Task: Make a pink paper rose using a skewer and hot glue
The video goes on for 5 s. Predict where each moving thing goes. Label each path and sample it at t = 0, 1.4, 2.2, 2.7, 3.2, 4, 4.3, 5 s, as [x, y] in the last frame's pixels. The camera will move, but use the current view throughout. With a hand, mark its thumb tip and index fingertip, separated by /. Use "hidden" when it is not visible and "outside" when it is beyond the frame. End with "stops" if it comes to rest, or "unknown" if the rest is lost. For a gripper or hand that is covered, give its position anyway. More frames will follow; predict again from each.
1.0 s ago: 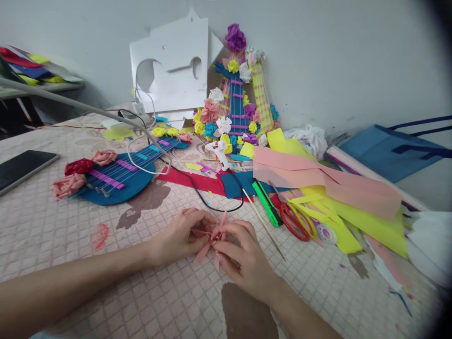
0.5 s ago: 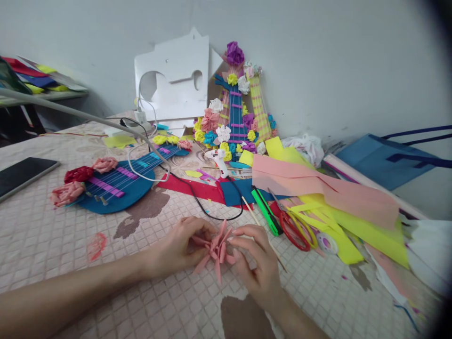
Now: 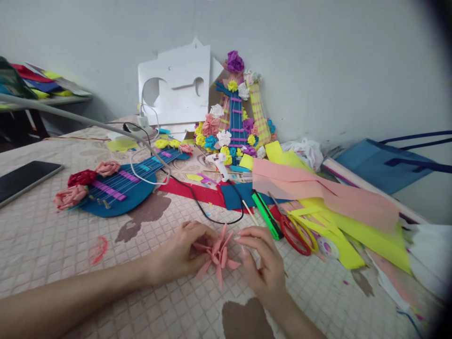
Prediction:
wooden skewer: [259, 227] [262, 230] [256, 226] [256, 231] [246, 259] [242, 285] stops
left hand: [212, 257]/[216, 247] [203, 229]/[208, 232] [209, 253]/[213, 239] [213, 261]/[218, 242] [208, 263]/[221, 239] [225, 283]/[230, 282] [224, 281]/[227, 283] [224, 280]/[230, 281]
right hand: [247, 250]/[238, 242] [260, 228]/[257, 225] [259, 231]/[257, 229] [253, 234]/[250, 233] [249, 263]/[241, 260] [235, 284]/[232, 283] [233, 283]/[232, 284] [230, 284]/[226, 282]

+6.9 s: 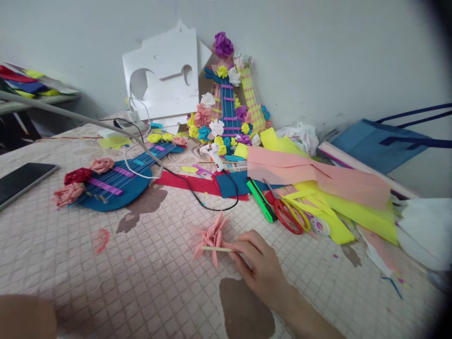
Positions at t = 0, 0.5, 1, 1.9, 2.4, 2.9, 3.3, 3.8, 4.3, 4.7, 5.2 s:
wooden skewer: [234, 250] [233, 251] [239, 249] [240, 247] [237, 259] [238, 262] [243, 261] stops
right hand: [235, 254]/[228, 251] [236, 254]/[228, 252] [237, 249]/[230, 248] [242, 247]/[236, 248] [230, 261]/[223, 258] [225, 262]/[220, 261] [221, 264]/[217, 261] [224, 259]/[216, 257] [221, 262]/[213, 255] [219, 261]/[212, 254] [215, 264]/[211, 257]

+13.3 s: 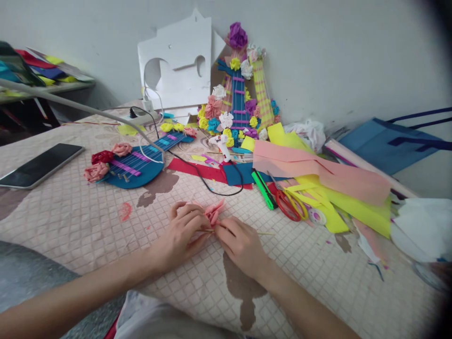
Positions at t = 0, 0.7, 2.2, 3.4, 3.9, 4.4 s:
pink paper flower: [213, 216] [211, 218] [211, 216] [210, 218] [211, 220] [212, 226]
left hand: [208, 232]/[211, 233] [205, 233]/[208, 234] [207, 234]/[214, 235] [208, 236]/[214, 235] [208, 235]/[213, 236] [207, 243]/[214, 243]
right hand: [219, 234]/[214, 234] [217, 235]/[213, 239] [216, 235]/[211, 236] [219, 238]/[217, 239] [212, 244]/[214, 251] [215, 245]/[211, 243]

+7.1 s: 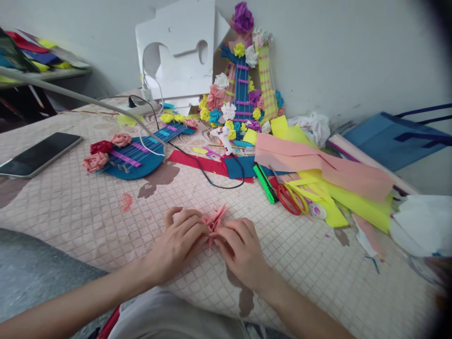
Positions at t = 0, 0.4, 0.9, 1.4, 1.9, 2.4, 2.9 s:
right hand: [217, 241]/[215, 237] [217, 240]/[216, 242] [217, 243]/[219, 246] [212, 250]/[216, 257] [217, 243]/[215, 244] [217, 240]/[215, 245] [235, 242]/[234, 240]

